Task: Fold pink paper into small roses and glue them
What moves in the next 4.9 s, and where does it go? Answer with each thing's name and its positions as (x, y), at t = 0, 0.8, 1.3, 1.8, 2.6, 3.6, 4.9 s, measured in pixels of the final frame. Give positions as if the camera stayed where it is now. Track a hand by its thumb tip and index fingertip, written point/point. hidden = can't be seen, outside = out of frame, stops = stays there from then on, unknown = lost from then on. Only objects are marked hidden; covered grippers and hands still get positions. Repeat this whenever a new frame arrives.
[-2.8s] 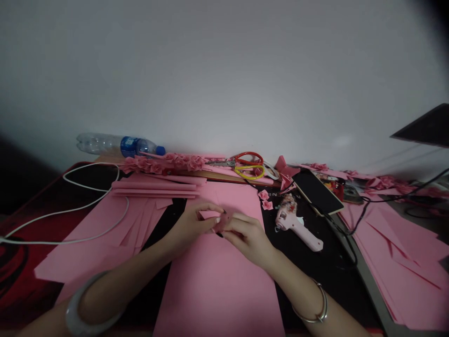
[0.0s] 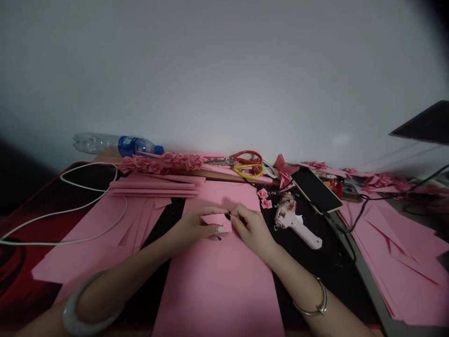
left hand: (226, 228)/(229, 213) (225, 221)/(225, 207) (226, 221)/(228, 206) (226, 222)/(228, 207) (224, 220)/(228, 207) (226, 224)/(229, 210) (224, 225)/(221, 232)
right hand: (232, 216)/(236, 224) (227, 217)/(238, 228) (230, 216)/(231, 216) (229, 214)/(235, 221) (228, 213)/(235, 220) (229, 213)/(235, 218) (234, 209)/(236, 214)

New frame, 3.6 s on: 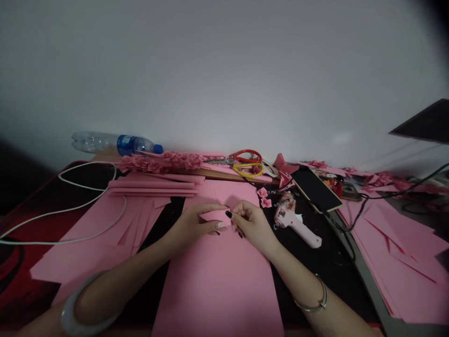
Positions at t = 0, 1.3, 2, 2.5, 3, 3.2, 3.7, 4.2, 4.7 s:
small folded pink paper: (217, 217) (221, 214) (220, 227) (219, 226) (220, 228) (222, 229) (222, 227) (223, 226) (224, 212)
left hand: (226, 222)/(229, 209) (224, 224)/(221, 231) (221, 217)/(223, 214) (217, 215)/(221, 214) (218, 216)/(220, 220) (220, 217)/(220, 222) (220, 213)/(221, 211) (219, 215)/(224, 211) (224, 217)/(223, 206)
right hand: (229, 212)/(235, 217) (233, 208)/(236, 213) (230, 214)/(229, 217) (226, 218)/(229, 221) (227, 217)/(231, 225) (229, 216)/(233, 227) (227, 215)/(238, 229) (228, 216)/(238, 228) (234, 207)/(238, 217)

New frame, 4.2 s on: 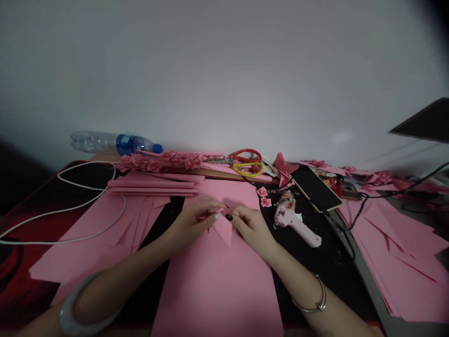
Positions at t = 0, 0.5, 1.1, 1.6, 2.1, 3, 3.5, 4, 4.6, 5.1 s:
small folded pink paper: (223, 226) (224, 211) (220, 211) (218, 209) (216, 209) (219, 214) (221, 221) (222, 227) (225, 233) (225, 229)
left hand: (219, 214)/(224, 211) (224, 216)/(222, 205) (221, 210)/(226, 205) (223, 215)/(227, 202) (224, 218)/(226, 203) (225, 221)/(226, 212) (227, 229)/(227, 210) (227, 234)/(230, 210) (229, 244)/(238, 213) (227, 239)/(233, 208)
right hand: (228, 215)/(238, 228) (234, 206)/(238, 216) (233, 220)/(221, 213) (233, 220)/(219, 215) (233, 220)/(218, 215) (232, 217)/(222, 206) (228, 217)/(233, 231) (226, 217)/(233, 229) (222, 223)/(236, 239) (225, 217)/(232, 236)

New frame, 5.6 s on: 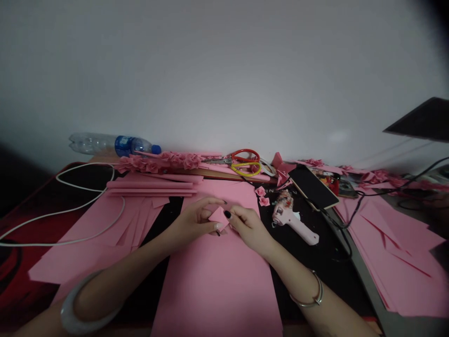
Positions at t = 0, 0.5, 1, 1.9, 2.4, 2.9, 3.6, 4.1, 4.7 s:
small folded pink paper: (219, 218) (220, 208) (222, 216) (220, 209) (223, 208) (219, 213) (215, 210) (213, 209) (217, 216)
left hand: (224, 226)/(226, 206) (218, 209)/(215, 213) (219, 213)/(222, 218) (219, 216)/(216, 222) (222, 217)/(218, 224) (223, 212)/(228, 213) (220, 208)/(222, 208) (220, 208)/(223, 206) (226, 219)/(227, 218)
right hand: (226, 214)/(234, 228) (225, 218)/(233, 221) (231, 213)/(221, 210) (232, 216)/(222, 202) (235, 213)/(226, 198) (235, 214)/(224, 204) (231, 216)/(220, 205) (227, 225)/(216, 205) (230, 211)/(229, 217)

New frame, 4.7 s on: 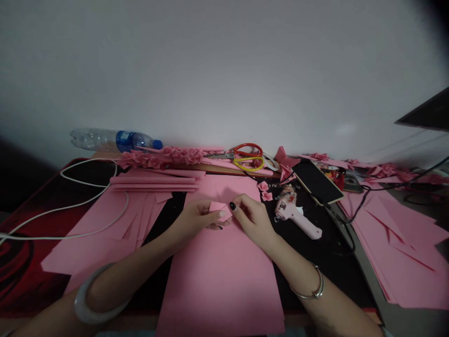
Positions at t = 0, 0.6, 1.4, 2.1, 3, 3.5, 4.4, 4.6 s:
small folded pink paper: (220, 211) (222, 216) (222, 220) (223, 219) (227, 209) (228, 210) (231, 210) (232, 210)
left hand: (229, 214)/(230, 213) (230, 221)/(231, 224) (231, 227)/(232, 230) (231, 227)/(228, 226) (223, 203)/(223, 204) (223, 203)/(224, 205) (225, 206)/(228, 208) (224, 204)/(231, 208)
right hand: (233, 206)/(232, 212) (227, 210)/(237, 223) (225, 215)/(239, 227) (226, 214)/(239, 226) (231, 205)/(238, 218) (231, 206)/(239, 219) (230, 211)/(230, 217) (230, 211)/(231, 217)

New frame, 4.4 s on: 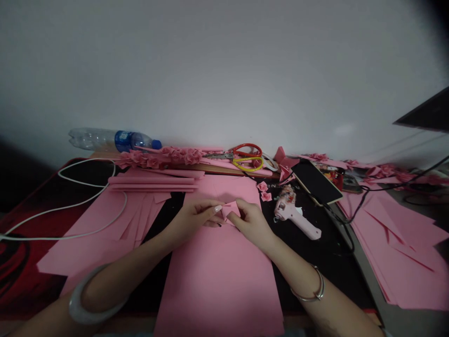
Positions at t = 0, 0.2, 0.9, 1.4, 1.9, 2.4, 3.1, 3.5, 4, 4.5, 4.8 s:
small folded pink paper: (230, 211) (231, 210) (228, 215) (229, 213) (228, 212) (225, 208) stops
left hand: (224, 207)/(227, 209) (223, 204)/(229, 208) (226, 208)/(223, 223) (226, 207)/(226, 224) (226, 208)/(225, 224) (223, 206)/(223, 217) (221, 206)/(223, 211) (222, 209)/(224, 212) (221, 209)/(223, 211) (222, 210)/(221, 216) (224, 211)/(223, 216)
right hand: (229, 211)/(229, 217) (229, 212)/(230, 218) (229, 216)/(236, 224) (227, 217)/(234, 223) (225, 217)/(231, 219) (226, 211)/(228, 214) (227, 207)/(226, 209) (227, 207)/(225, 210) (227, 207)/(226, 209) (220, 218)/(224, 210) (222, 224)/(225, 211)

